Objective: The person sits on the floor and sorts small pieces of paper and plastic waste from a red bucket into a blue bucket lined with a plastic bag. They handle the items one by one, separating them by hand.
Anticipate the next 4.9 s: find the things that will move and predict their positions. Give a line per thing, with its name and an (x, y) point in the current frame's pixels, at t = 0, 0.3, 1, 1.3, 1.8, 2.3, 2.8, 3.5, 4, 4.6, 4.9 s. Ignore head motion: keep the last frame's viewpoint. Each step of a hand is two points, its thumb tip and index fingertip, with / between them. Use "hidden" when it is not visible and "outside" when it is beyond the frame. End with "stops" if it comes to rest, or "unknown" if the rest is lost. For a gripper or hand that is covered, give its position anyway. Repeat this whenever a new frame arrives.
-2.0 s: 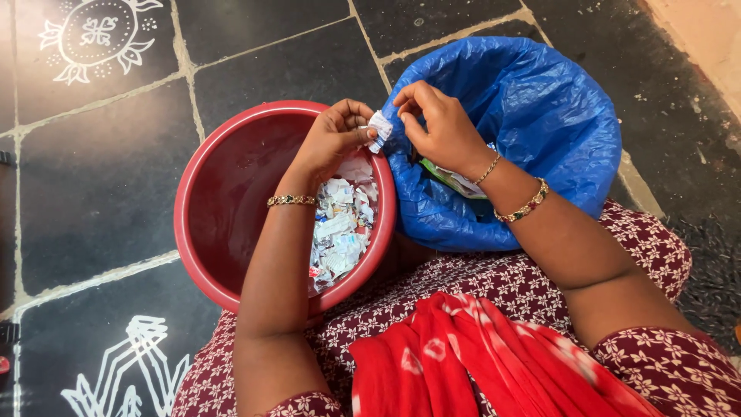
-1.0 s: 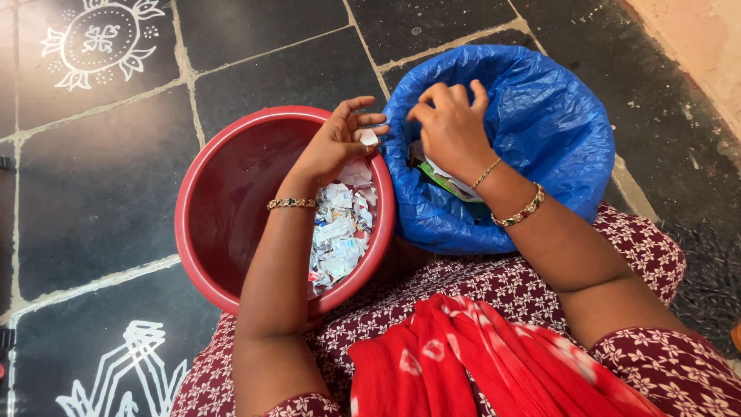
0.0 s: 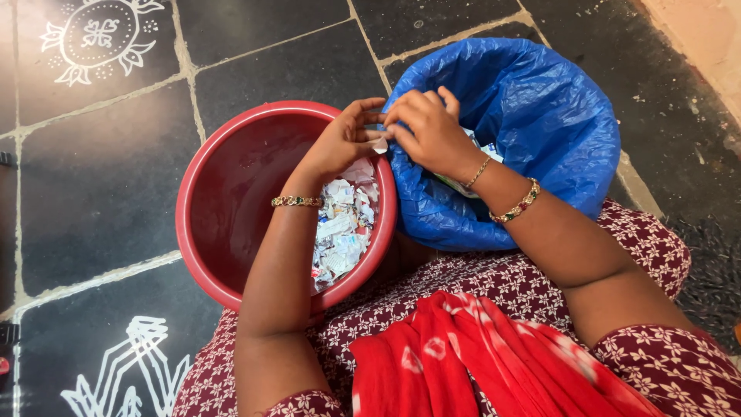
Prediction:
small folded white paper scrap: (380, 145) (382, 146) (384, 136) (388, 131) (385, 132) (396, 134) (388, 135) (388, 131) (398, 125) hidden hidden
left hand: (381, 144)/(384, 102) (380, 142)/(384, 100) (379, 146)/(384, 103) (381, 151)/(386, 106) (385, 135)/(389, 110) (386, 132)/(383, 102) (388, 132)/(384, 103) (393, 140)/(383, 100) (395, 145)/(389, 97) (386, 140)/(387, 104) (375, 137)/(378, 121)
right hand: (392, 132)/(390, 129) (390, 143)/(386, 136) (400, 132)/(396, 129) (403, 127)/(399, 124) (402, 123)/(392, 122) (398, 124)/(393, 123) (404, 126)/(397, 129) (398, 123)/(396, 118) (401, 114)/(404, 112) (407, 157)/(393, 165) (401, 189)/(380, 202)

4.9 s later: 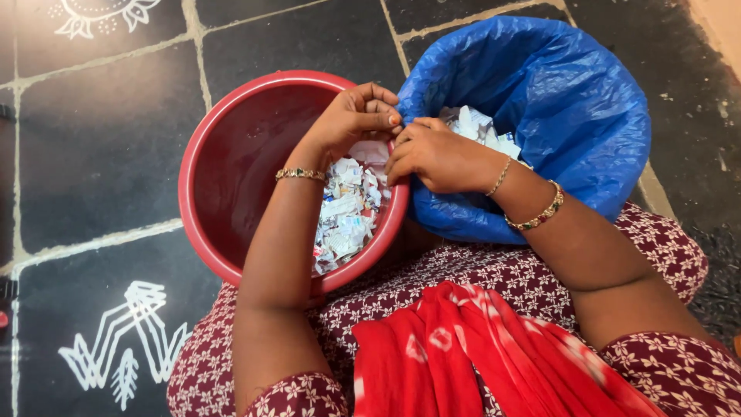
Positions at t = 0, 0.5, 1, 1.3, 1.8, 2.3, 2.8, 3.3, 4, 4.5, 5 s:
torn white paper piece: hidden hidden hidden hidden (363, 156) (375, 136) (394, 125) (423, 114) hidden hidden hidden
long pinkish-white paper strip: hidden hidden hidden hidden hidden hidden hidden (378, 109) (399, 111) (396, 94) (402, 95)
left hand: (392, 118)/(395, 101) (361, 186)/(362, 174) (352, 225)/(357, 218) (350, 215)/(352, 206) (355, 155)/(360, 153) (364, 140)/(374, 117) (391, 132)/(403, 109) (388, 111)/(392, 102) (405, 110)/(415, 114) (400, 96)/(415, 88) (406, 114)/(407, 96)
right hand: (415, 174)/(392, 186) (419, 173)/(394, 187) (420, 175)/(397, 189) (420, 177)/(395, 191) (418, 175)/(396, 188) (418, 137)/(400, 137) (414, 114)/(418, 84) (431, 99)/(431, 86) (424, 103)/(427, 104) (430, 97)/(433, 91) (423, 108)/(424, 91)

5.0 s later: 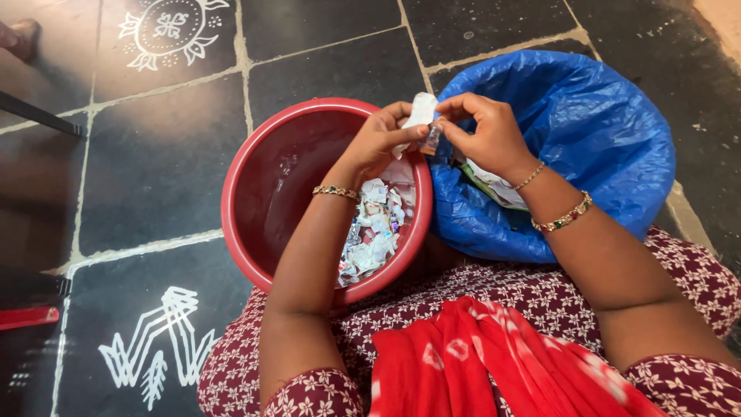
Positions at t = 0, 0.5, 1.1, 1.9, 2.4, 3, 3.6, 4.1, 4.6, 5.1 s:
long pinkish-white paper strip: (420, 112) (416, 116) (414, 113) (430, 121) (430, 130) (444, 123) (459, 125) (472, 127) stops
yellow and white printed scrap: (432, 138) (439, 128) (441, 120) hidden hidden hidden hidden hidden hidden hidden
left hand: (424, 130)/(426, 113) (428, 136)/(428, 133) (428, 129)/(425, 130) (424, 118)/(435, 127) (425, 122)/(436, 130) (428, 136)/(428, 138) (419, 125)/(422, 132) (398, 122)/(403, 133) (369, 188)/(361, 178) (363, 192)/(352, 182)
right hand: (440, 125)/(442, 109) (441, 124)/(449, 120) (458, 100)/(470, 97) (458, 100)/(463, 86) (444, 115)/(452, 114) (461, 100)/(466, 101) (476, 117)/(470, 119) (441, 183)/(414, 186) (436, 193)/(415, 194) (434, 194)/(413, 195)

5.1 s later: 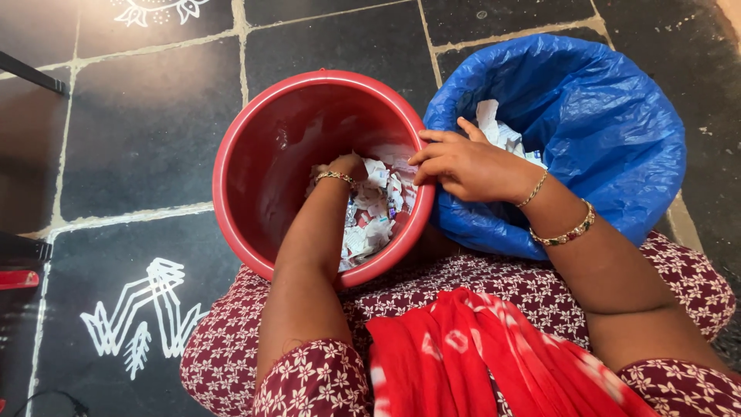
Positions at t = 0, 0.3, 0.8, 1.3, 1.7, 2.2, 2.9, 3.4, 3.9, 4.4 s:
thin whitish paper scrap: hidden (369, 157) (398, 152) (425, 145) (465, 125) (444, 123) hidden hidden hidden hidden
left hand: (364, 178)/(354, 167) (367, 147)/(371, 145) (397, 149)/(403, 131) (420, 137)/(422, 135) (422, 121)/(420, 129) (424, 123)/(423, 129) (366, 171)/(361, 169) (372, 191)/(362, 190) (373, 154)/(375, 156) (397, 112)/(401, 115)
right hand: (440, 185)/(419, 185) (439, 186)/(420, 186) (431, 151)/(427, 120) (440, 142)/(442, 140) (487, 114)/(476, 106) (444, 176)/(420, 179) (442, 191)/(419, 197) (441, 193)/(420, 201) (432, 199)/(407, 200) (399, 239)/(384, 226)

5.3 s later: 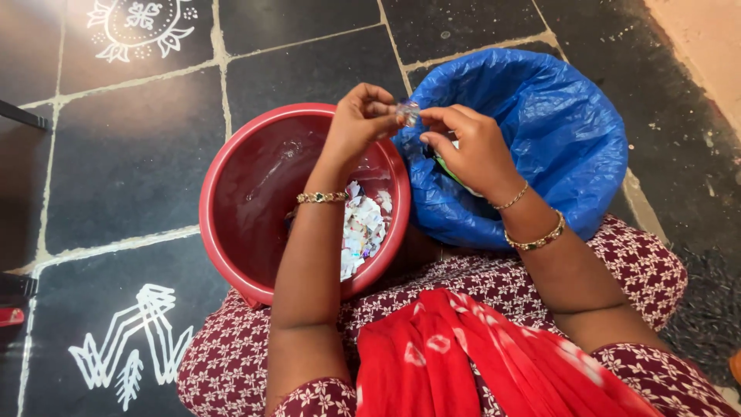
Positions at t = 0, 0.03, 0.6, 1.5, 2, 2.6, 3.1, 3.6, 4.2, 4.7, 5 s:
small shiny maroon wrapper: (406, 114) (409, 115) (428, 116) hidden hidden hidden hidden hidden hidden hidden hidden
left hand: (401, 115)/(391, 98) (404, 117)/(395, 100) (410, 126)/(404, 103) (374, 147)/(373, 150) (363, 181)/(352, 162) (365, 207)/(363, 188) (366, 207)/(364, 190) (366, 182)/(364, 166) (365, 186)/(363, 171) (365, 194)/(365, 182) (351, 140)/(354, 136)
right hand: (422, 137)/(421, 114) (423, 136)/(423, 112) (447, 117)/(450, 107) (403, 247)/(390, 241) (402, 248)/(392, 245) (400, 249)/(389, 248) (401, 249)/(388, 247) (400, 250)/(389, 248) (400, 250)/(388, 247) (400, 249)/(390, 247) (396, 244)/(388, 242)

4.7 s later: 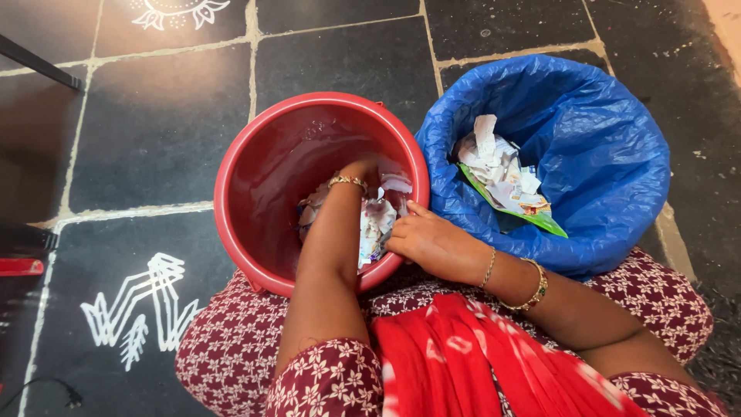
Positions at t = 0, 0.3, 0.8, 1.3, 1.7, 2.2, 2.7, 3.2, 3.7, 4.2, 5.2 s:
clear plastic piece with white edges: hidden (381, 144) (420, 129) (456, 149) (467, 120) (461, 114) (462, 118) (459, 121) (459, 122) (450, 134) (451, 136)
left hand: (375, 193)/(376, 181) (368, 137)/(372, 133) (404, 124)/(412, 110) (439, 152)/(446, 140) (440, 150)/(446, 136) (438, 125)/(441, 109) (433, 124)/(440, 109) (432, 121)/(436, 111) (431, 118)/(435, 110) (437, 135)/(442, 120) (446, 133)/(453, 121)
right hand: (406, 255)/(396, 253) (403, 250)/(395, 247) (448, 187)/(442, 164) (474, 140)/(475, 122) (497, 113)/(498, 103) (494, 112)/(496, 107) (502, 112)/(492, 112) (494, 116)/(486, 114) (491, 117)/(488, 115) (477, 134)/(475, 117) (480, 134)/(469, 126)

